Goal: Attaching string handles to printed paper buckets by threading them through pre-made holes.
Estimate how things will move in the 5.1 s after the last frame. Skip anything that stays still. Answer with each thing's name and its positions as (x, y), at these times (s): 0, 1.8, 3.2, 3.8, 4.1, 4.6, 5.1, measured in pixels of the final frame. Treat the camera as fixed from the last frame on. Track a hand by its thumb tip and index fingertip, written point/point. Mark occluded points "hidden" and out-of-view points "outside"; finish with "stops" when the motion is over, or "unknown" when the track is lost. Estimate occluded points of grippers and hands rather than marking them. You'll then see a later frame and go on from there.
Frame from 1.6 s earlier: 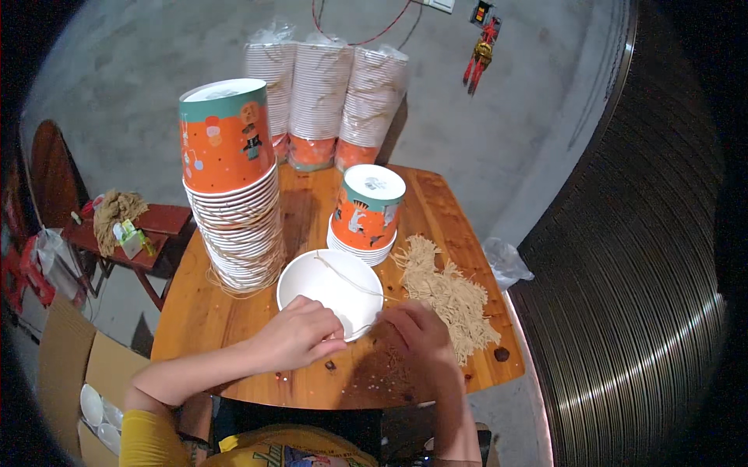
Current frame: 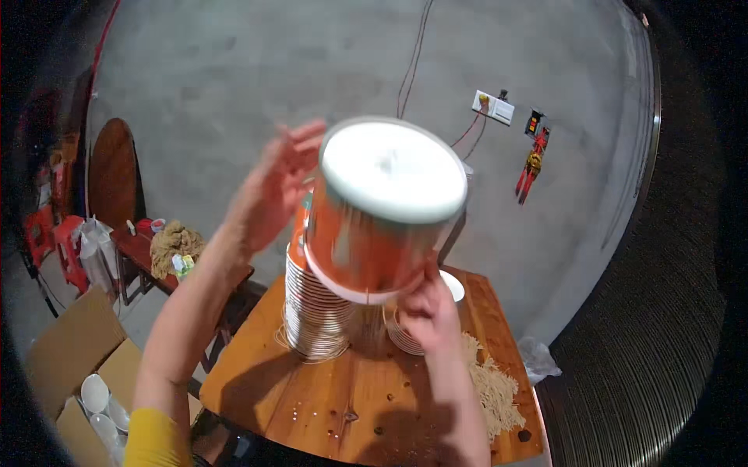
orange printed paper bucket: (380, 212) (334, 222) stops
orange printed paper bucket: (449, 288) (434, 300) (416, 338) (396, 348) stops
beige string handle: hidden hidden (465, 374) (496, 367) (469, 384) (413, 405) (394, 404)
left hand: (294, 132)/(335, 135) (415, 341)/(397, 316) (416, 352)/(415, 345) (404, 386)/(407, 375) (434, 412)/(439, 386) (370, 412)/(362, 418) (392, 412)/(385, 405)
right hand: (433, 263)/(422, 266) (447, 288)/(451, 289) (461, 376)/(464, 378) (500, 345)/(495, 348) (463, 384)/(459, 375) (463, 400)/(463, 398) (393, 408)/(388, 407)

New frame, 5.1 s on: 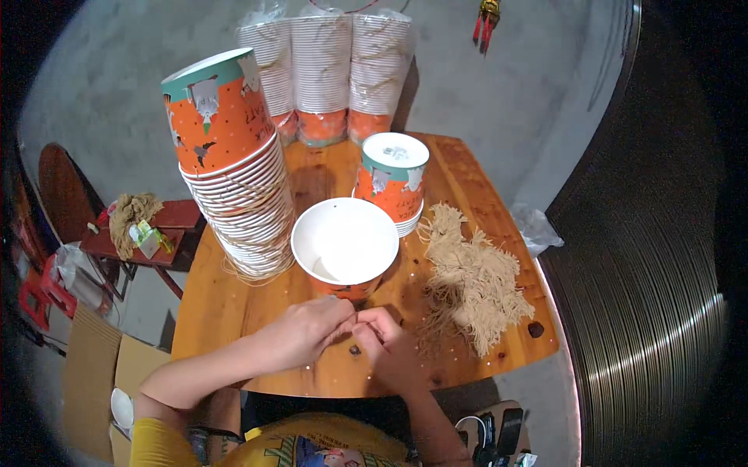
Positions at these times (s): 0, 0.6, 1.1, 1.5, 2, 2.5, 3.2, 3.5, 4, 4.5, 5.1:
orange printed paper bucket: (345, 249) (345, 249) (345, 249) (343, 247) (339, 246) (338, 244) (337, 245) (336, 241) (331, 254) (338, 262) (339, 267)
beige string handle: (354, 320) (354, 311) (356, 303) (348, 294) (359, 285) (353, 279) (359, 274) (357, 258) (366, 265) (366, 277) (388, 277)
left hand: (351, 333)/(340, 325) (350, 321)/(342, 314) (344, 301)/(343, 291) (340, 293)/(348, 278) (353, 276)/(359, 274) (352, 275)/(348, 276) (357, 255)/(348, 256) (356, 255)/(357, 251) (360, 274)/(363, 271) (372, 287)/(373, 285) (388, 288)/(384, 291)
right hand: (356, 324)/(352, 323) (358, 311)/(352, 324) (357, 307)/(358, 314) (358, 291)/(364, 299) (357, 290)/(365, 295) (350, 285)/(361, 283) (380, 279)/(379, 279) (357, 267)/(359, 269) (369, 268)/(369, 269) (373, 271)/(379, 269) (396, 271)/(396, 276)

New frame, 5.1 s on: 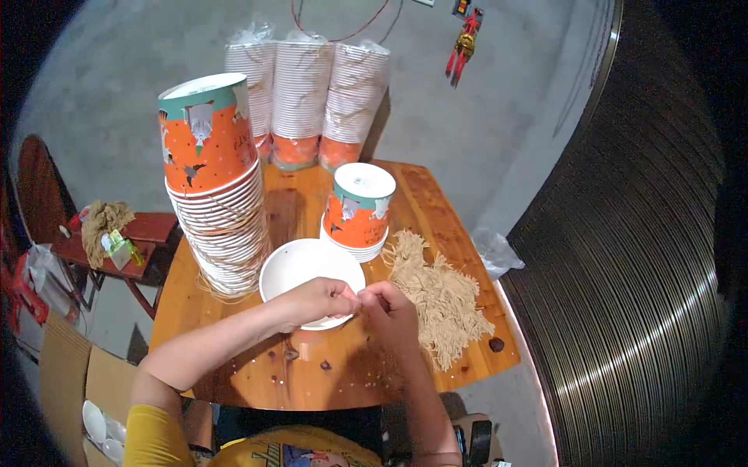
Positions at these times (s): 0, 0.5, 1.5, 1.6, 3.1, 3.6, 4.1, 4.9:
beige string handle: (358, 298) (360, 304) (349, 306) (350, 309) (352, 303) (354, 311) stops
left hand: (358, 308)/(354, 310) (358, 304)/(354, 306) (342, 312)/(349, 301) (341, 311)/(346, 304) (350, 311)/(352, 295) (348, 306)/(348, 305) (345, 304)/(346, 306) (339, 320)/(329, 313)
right hand: (365, 292)/(365, 297) (358, 310)/(362, 312) (354, 309)/(360, 309) (354, 309)/(360, 309) (361, 312)/(360, 305) (363, 311)/(366, 312) (365, 314)/(368, 312) (382, 314)/(385, 307)

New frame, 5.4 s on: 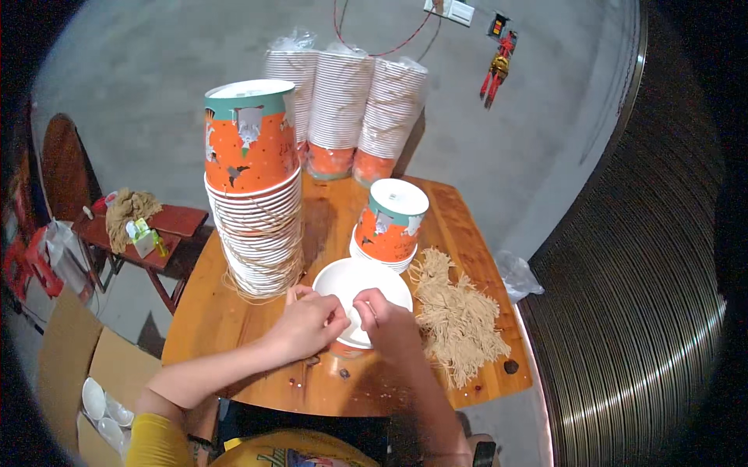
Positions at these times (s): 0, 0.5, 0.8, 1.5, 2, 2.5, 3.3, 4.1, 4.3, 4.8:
orange printed paper bucket: (361, 305) (361, 301) (358, 296) (362, 296) (357, 290) (357, 294) (350, 289) (333, 292) stops
beige string handle: (352, 315) (349, 312) (352, 307) (365, 289) (353, 285) (393, 302) (391, 310) (350, 295) stops
left hand: (347, 323)/(336, 322) (338, 315)/(331, 313) (331, 319)/(327, 315) (308, 300)/(312, 293) (380, 316)/(389, 296) (377, 312)/(370, 317) (382, 330)/(378, 312) (340, 334)/(361, 310) (342, 333)/(363, 309) (360, 324)/(364, 316)
right hand: (358, 304)/(362, 302) (358, 297)/(364, 296) (371, 290)/(377, 294) (415, 291)/(407, 286) (407, 311)/(403, 305) (428, 304)/(425, 300) (407, 323)/(406, 322) (367, 326)/(374, 325) stops

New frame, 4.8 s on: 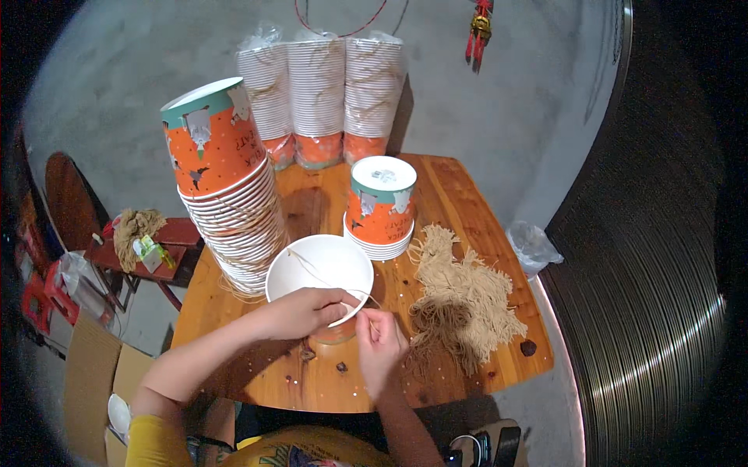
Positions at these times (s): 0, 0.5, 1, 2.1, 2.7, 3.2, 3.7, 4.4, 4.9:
orange printed paper bucket: (319, 285) (324, 287) (327, 290) (338, 297) stops
beige string handle: (339, 286) (364, 294) (357, 297) (363, 279) (351, 283) (347, 286) (342, 282) stops
left hand: (345, 314)/(353, 305) (355, 295)/(349, 292) (366, 300)/(370, 298) (382, 319)/(381, 322) (384, 312)/(382, 315) (373, 312)/(380, 305) (371, 317)/(374, 307) (371, 313)/(369, 310) (375, 313)/(379, 293)
right hand: (359, 315)/(366, 314) (377, 310)/(380, 302) (376, 309)/(375, 301) (392, 299)/(395, 292) (381, 327)/(387, 324) (387, 323)/(386, 318) (381, 320)/(388, 317) (378, 320)/(387, 320) (386, 317)/(390, 314)

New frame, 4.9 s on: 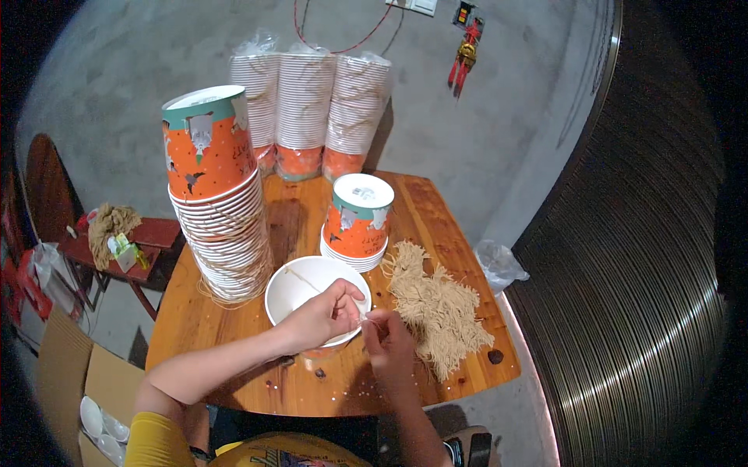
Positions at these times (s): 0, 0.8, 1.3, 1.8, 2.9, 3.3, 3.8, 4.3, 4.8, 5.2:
orange printed paper bucket: (318, 304) (316, 303) (316, 302) (316, 301) (318, 305) (323, 311) (261, 340) (206, 80) (215, 142) (215, 143)
short stack of paper buckets: (356, 222) (356, 222) (356, 222) (356, 222) (356, 222) (356, 222) (356, 222) (356, 222) (339, 223) (341, 222)
beige string handle: (324, 293) (324, 290) (322, 292) (322, 290) (331, 295) (354, 307) (293, 251) (219, 173) (232, 214) (232, 214)
left hand: (355, 322)/(359, 304) (348, 321)/(347, 318) (349, 319)/(348, 318) (347, 316)/(345, 314) (338, 337)/(334, 336) (327, 360)/(324, 356) (226, 241)/(239, 232) (176, 89)/(142, 30) (195, 143)/(169, 91) (291, 284)/(289, 258)
right hand: (365, 326)/(368, 323) (371, 326)/(374, 323) (369, 330)/(372, 324) (362, 331)/(367, 327) (343, 310)/(335, 300) (363, 297)/(357, 290) (332, 330)/(319, 318) (254, 107)/(262, 127) (351, 198)/(363, 177) (365, 186)/(371, 186)

